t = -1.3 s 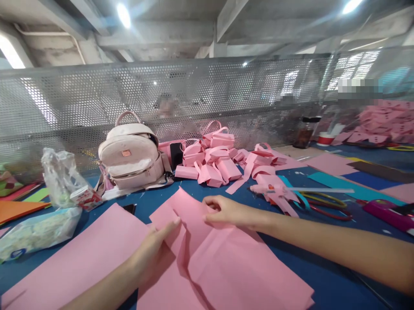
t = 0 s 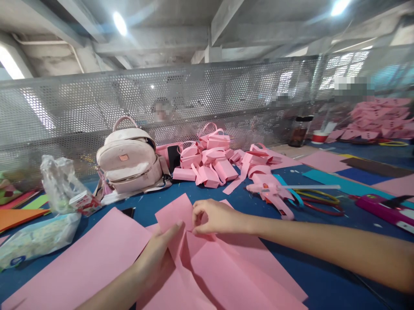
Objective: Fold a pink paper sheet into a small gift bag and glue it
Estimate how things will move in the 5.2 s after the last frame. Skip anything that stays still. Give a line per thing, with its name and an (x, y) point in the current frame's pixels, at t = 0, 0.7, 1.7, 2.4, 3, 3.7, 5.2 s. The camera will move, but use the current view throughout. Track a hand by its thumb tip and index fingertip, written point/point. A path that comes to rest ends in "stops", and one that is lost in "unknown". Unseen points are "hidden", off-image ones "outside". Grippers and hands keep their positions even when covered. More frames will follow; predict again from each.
creased pink paper sheet: (202, 258) (200, 257) (199, 257) (198, 258) (190, 255) stops
right hand: (195, 234)/(198, 229) (191, 233)/(189, 229) (198, 225)/(196, 225) (190, 232)/(192, 227) (194, 221)/(194, 212) (200, 231)/(212, 234) (202, 236)/(203, 237)

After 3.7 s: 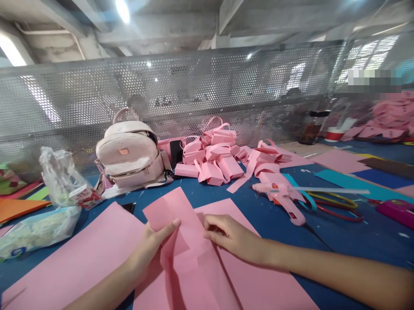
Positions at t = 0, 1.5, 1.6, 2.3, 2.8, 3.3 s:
creased pink paper sheet: (192, 257) (192, 259) (192, 259) (190, 267) (193, 267) (188, 266)
right hand: (202, 233)/(215, 237) (205, 238)/(206, 240) (205, 241)/(199, 242) (209, 249)/(207, 258) (213, 249)/(207, 253) (209, 257)/(197, 259)

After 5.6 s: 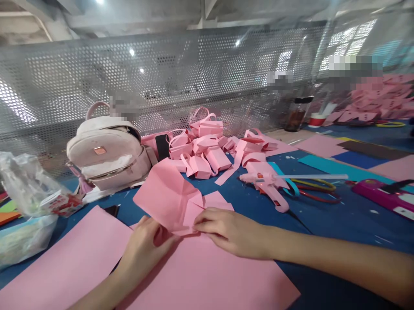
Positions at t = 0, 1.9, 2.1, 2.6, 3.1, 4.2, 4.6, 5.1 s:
creased pink paper sheet: (178, 205) (196, 209) (194, 211) (193, 211) (193, 213) (189, 210) (190, 211) (191, 213)
left hand: (177, 231)/(170, 230) (200, 259)/(199, 239) (181, 253)/(192, 234) (180, 253)/(195, 226) (181, 260)/(191, 241) (185, 263)/(182, 224) (195, 281)/(195, 244) (208, 295)/(201, 239)
right hand: (209, 234)/(194, 235) (212, 235)/(208, 238) (206, 249)/(202, 240) (208, 238)/(200, 238) (206, 234)/(200, 234) (202, 237)/(191, 226) (199, 243)/(194, 233) (206, 244)/(194, 232)

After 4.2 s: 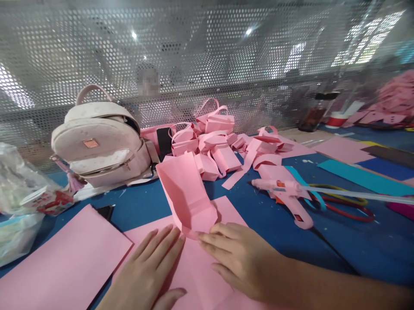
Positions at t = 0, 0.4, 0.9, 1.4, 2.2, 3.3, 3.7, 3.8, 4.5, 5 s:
creased pink paper sheet: (194, 222) (194, 223) (196, 226) (195, 223) (191, 215) (191, 224) (191, 230) (192, 231) (189, 226) (190, 225)
left hand: (188, 291)/(184, 239) outside/(201, 266) outside/(208, 261) outside/(208, 261) outside/(211, 262) (177, 233)/(171, 233) (171, 241)/(166, 237) (173, 240)/(164, 232) (171, 236)/(161, 228) (173, 240)/(164, 227)
right hand: (210, 262)/(196, 244) (206, 268)/(199, 251) (213, 266)/(199, 249) (209, 265)/(203, 253) (200, 249)/(204, 256) (189, 234)/(188, 238) (189, 237)/(188, 245) (189, 237)/(188, 247) (185, 241)/(181, 250) (183, 244)/(178, 252)

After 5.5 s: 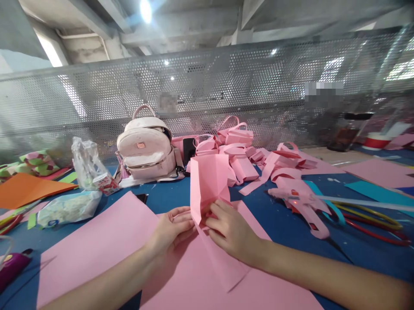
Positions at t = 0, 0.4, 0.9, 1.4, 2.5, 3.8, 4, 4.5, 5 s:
creased pink paper sheet: (211, 211) (207, 214) (211, 216) (206, 210) (208, 172) (215, 213) (214, 212) (209, 212) (209, 212)
left hand: (200, 219)/(193, 209) (203, 223)/(200, 228) (203, 224)/(202, 230) (201, 221)/(201, 224) (192, 234)/(207, 199) (190, 217)/(200, 219) (193, 216)/(204, 214) (196, 221)/(213, 208) (195, 221)/(214, 214)
right hand: (206, 225)/(203, 229) (207, 225)/(204, 233) (208, 224)/(201, 231) (205, 227)/(206, 233) (214, 211)/(214, 215) unknown

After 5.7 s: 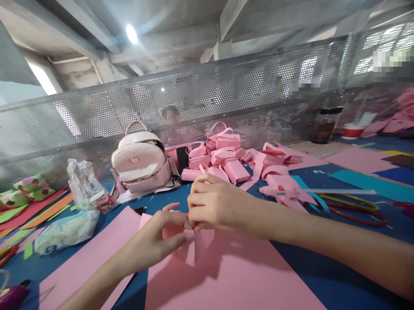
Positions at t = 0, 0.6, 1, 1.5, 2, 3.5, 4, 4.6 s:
creased pink paper sheet: (194, 234) (194, 237) (189, 207) (184, 196) (198, 190) (193, 202) (187, 202) (200, 216)
left hand: (191, 231)/(194, 236) (193, 230)/(191, 238) (181, 216)/(178, 214) (195, 226)/(205, 225) (193, 221)/(197, 209) (207, 258)/(214, 239) (203, 263)/(219, 224) (188, 224)/(191, 204)
right hand: (189, 220)/(195, 223) (191, 233)/(197, 229) (198, 209)/(201, 213) (196, 226)/(198, 229) (200, 231)/(187, 231) (198, 239)/(196, 241) (196, 225)/(192, 231) (198, 217)/(202, 220)

